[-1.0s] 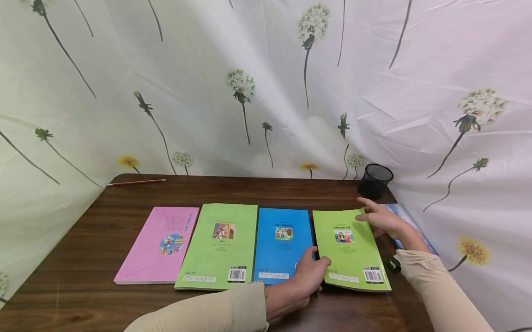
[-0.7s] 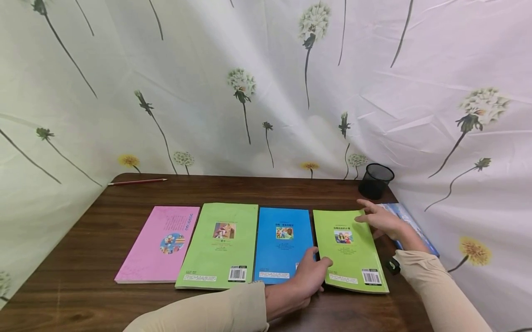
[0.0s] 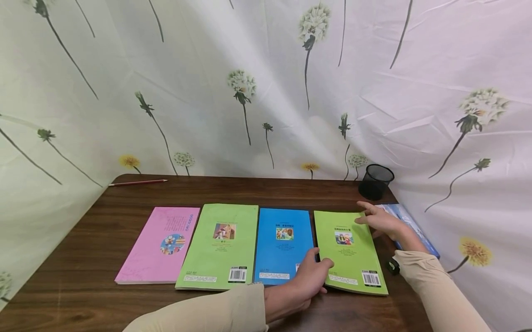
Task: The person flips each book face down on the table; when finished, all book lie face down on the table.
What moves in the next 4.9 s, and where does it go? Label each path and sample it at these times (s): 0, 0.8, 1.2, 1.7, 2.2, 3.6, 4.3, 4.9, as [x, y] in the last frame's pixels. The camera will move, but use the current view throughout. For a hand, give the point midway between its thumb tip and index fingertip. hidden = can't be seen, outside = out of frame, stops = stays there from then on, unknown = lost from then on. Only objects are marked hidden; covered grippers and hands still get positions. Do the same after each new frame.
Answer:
left hand: [315, 253] [322, 261] [317, 266] [322, 284] stops

